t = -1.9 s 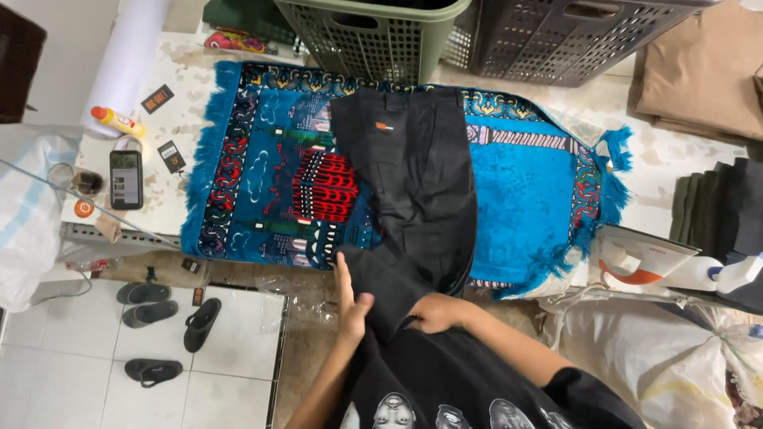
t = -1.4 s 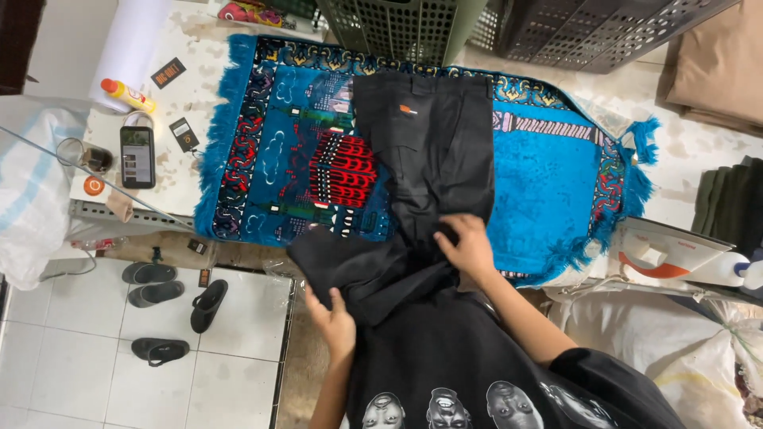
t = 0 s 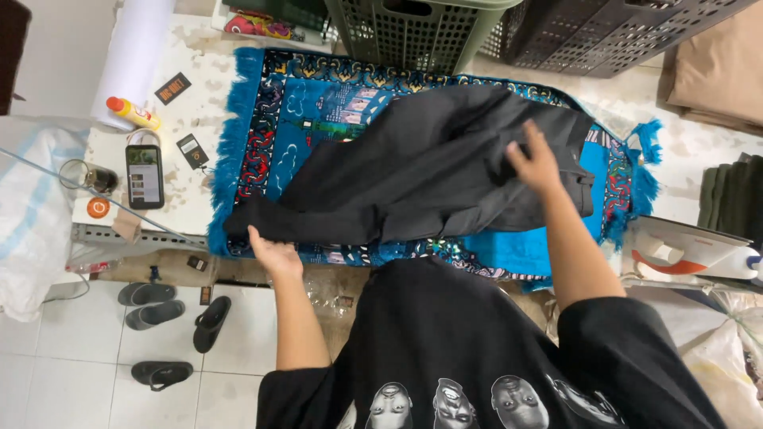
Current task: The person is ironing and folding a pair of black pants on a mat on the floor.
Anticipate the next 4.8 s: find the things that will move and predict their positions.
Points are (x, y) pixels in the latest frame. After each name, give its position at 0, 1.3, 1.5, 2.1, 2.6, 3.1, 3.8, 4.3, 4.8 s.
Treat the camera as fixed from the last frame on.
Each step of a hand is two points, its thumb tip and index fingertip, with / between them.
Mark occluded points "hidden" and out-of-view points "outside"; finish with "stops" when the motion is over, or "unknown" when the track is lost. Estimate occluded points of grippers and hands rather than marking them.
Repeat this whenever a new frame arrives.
black cargo pants: (429, 167) (458, 196) (453, 201) (451, 198) (457, 210) (460, 202) (461, 203) (460, 186) (480, 142)
left hand: (245, 222)/(259, 215) (234, 297)/(219, 317) (233, 309)/(222, 333) (172, 299)/(175, 290) (251, 262)/(215, 265) (410, 241)/(407, 217) (438, 231)/(432, 233) (426, 164)/(423, 167) (462, 82)/(444, 66)
right hand: (511, 145)/(526, 125) (502, 247)/(513, 241) (452, 238)/(453, 233) (501, 247)/(502, 249) (559, 276)/(559, 272) (449, 241)/(449, 234) (557, 286)/(541, 284) (534, 207)/(522, 211) (578, 168)/(588, 183)

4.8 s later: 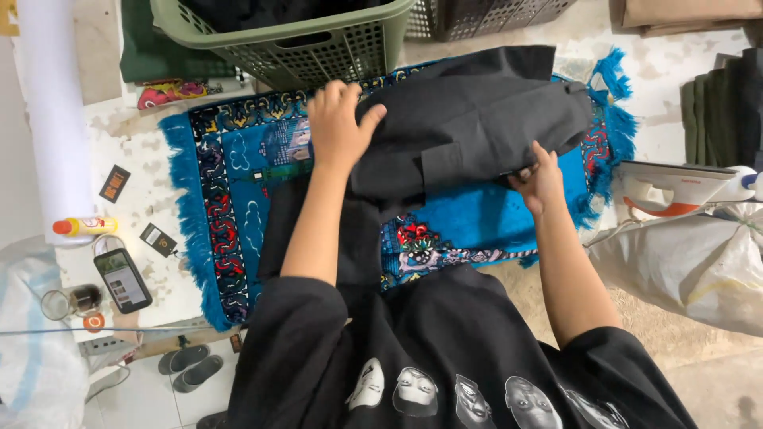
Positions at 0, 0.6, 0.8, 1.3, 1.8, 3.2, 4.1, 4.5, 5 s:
black cargo pants: (429, 143) (412, 152) (412, 152) (412, 152) (412, 152) (419, 149) (410, 170) (439, 195) (432, 184)
blue patterned fringed mat: (393, 185) (391, 181) (387, 180) (382, 196) (393, 185) stops
white and orange iron: (674, 191) (674, 191) (674, 191) (674, 191) (674, 191) (697, 157) (690, 168) stops
left hand: (382, 105)/(358, 92) (320, 280)/(293, 278) (289, 288)/(272, 329) (268, 322)/(275, 320) (310, 335)/(290, 334) (315, 279)/(307, 280) (377, 339)/(353, 364) (334, 336)/(324, 327) (298, 210)/(291, 189)
right hand: (535, 143)/(553, 148) (486, 258)/(505, 222) (536, 251)/(553, 231) (583, 243)/(578, 252) (629, 247)/(654, 248) (673, 176)/(676, 179) (499, 155)/(520, 154) (568, 245)/(574, 244) (471, 119)/(471, 83)

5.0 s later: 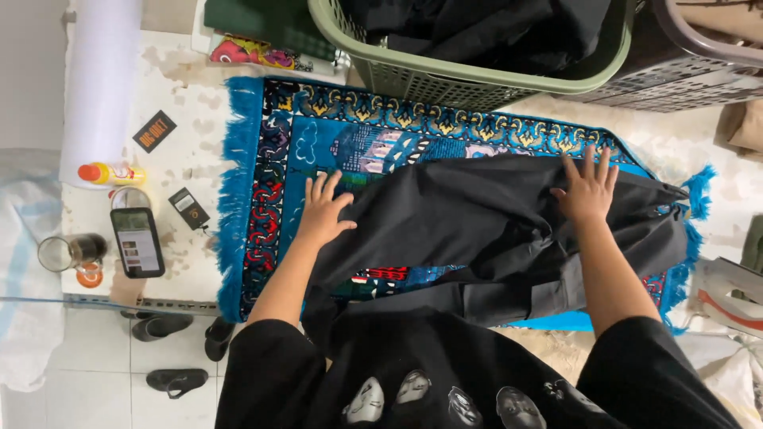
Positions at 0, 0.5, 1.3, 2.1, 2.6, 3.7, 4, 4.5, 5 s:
black cargo pants: (489, 232) (497, 183) (504, 212) (502, 198) (495, 196) (486, 225) (452, 179) (462, 179) (464, 180)
right hand: (558, 187)/(574, 152) (603, 124)/(634, 91) (570, 277)/(566, 272) (483, 271)/(478, 257) (473, 261)/(480, 260) (501, 231)/(497, 228) (474, 164)/(476, 161) (575, 272)/(579, 277) (607, 221)/(602, 228)

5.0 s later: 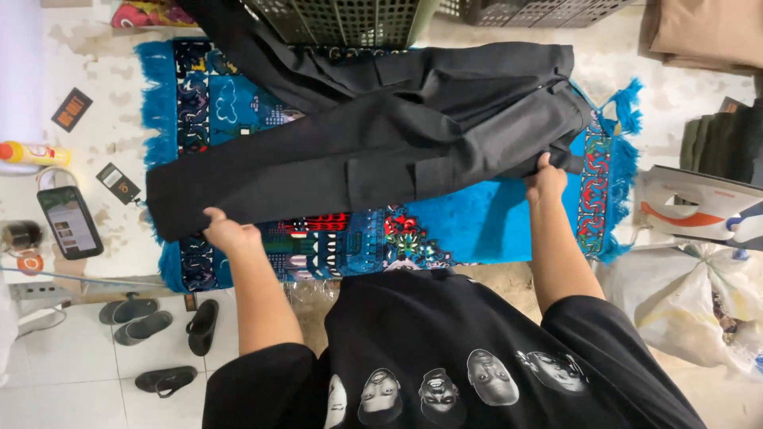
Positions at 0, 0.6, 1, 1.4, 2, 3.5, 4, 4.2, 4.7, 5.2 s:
black cargo pants: (399, 125) (417, 135) (410, 142) (437, 148) (413, 163) (428, 176) (445, 178) (439, 169) (387, 112) (431, 160)
left hand: (202, 198)/(207, 219) (194, 255)/(203, 231) (203, 238)/(202, 236) (178, 254)/(188, 237) (203, 238)/(208, 231) (94, 324)/(111, 309) (151, 312)/(131, 315) (119, 266)/(96, 265) (54, 175)/(38, 171) (177, 252)/(162, 264)
right hand: (549, 149)/(547, 158) (595, 152)/(618, 149) (554, 137)/(565, 125) (654, 149)/(656, 145) (607, 201)/(609, 202) (641, 190)/(641, 193) (593, 202)/(610, 201) (617, 170)/(624, 173) (662, 149)/(698, 131) (595, 212)/(616, 228)

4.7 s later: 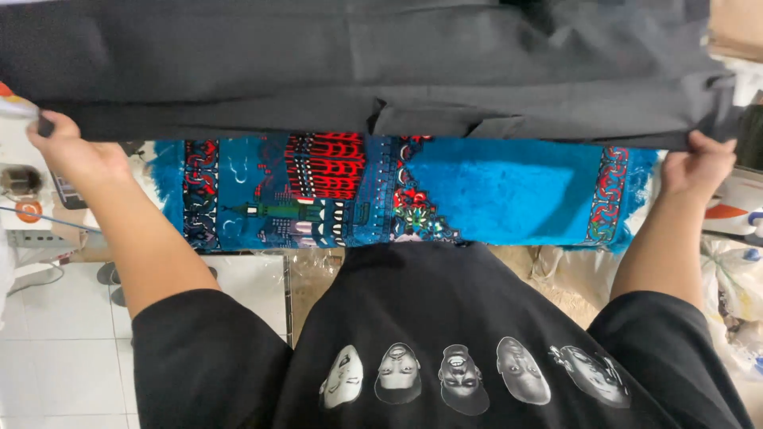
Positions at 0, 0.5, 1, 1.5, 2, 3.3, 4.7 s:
black cargo pants: (405, 72) (446, 131) (437, 124) (442, 124) (443, 120) (446, 111) (452, 121)
left hand: (48, 111)/(31, 107) (175, 207)/(159, 219) (407, 161)/(403, 148) (418, 180)/(432, 163) (414, 199)/(399, 187) (386, 189)/(393, 165) (253, 205)/(205, 237)
right hand: (692, 133)/(733, 116) (611, 198)/(631, 217) (545, 209)/(552, 211) (522, 211)/(537, 207) (477, 198)/(492, 171) (451, 157)/(466, 158) (516, 197)/(538, 177)

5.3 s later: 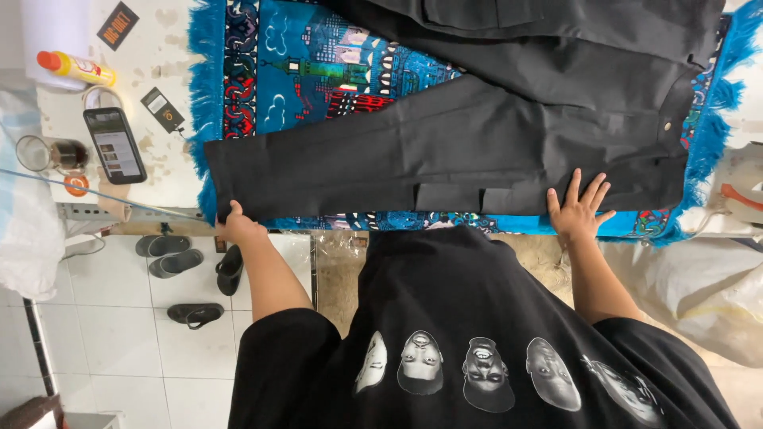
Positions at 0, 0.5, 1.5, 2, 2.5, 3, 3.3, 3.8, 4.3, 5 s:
black cargo pants: (483, 107) (472, 104) (471, 87) (474, 86) (442, 83) (451, 79) (454, 73) (467, 89) (478, 86) (525, 90)
left hand: (232, 197)/(216, 216) (240, 172)/(203, 174) (167, 152)/(165, 149) (172, 138)/(174, 145) (213, 136)/(174, 137) (225, 186)/(207, 182) (223, 176)/(192, 164) (311, 156)/(284, 127) (337, 151)/(333, 143) (325, 183)/(282, 170)
right hand: (551, 189)/(578, 171) (536, 182)/(557, 158) (485, 78)/(490, 84) (485, 72)/(493, 75) (472, 79)/(483, 58) (397, 164)/(405, 129) (396, 167)/(408, 128) (425, 181)/(431, 150) (633, 154)/(641, 131) (721, 135)/(723, 141)

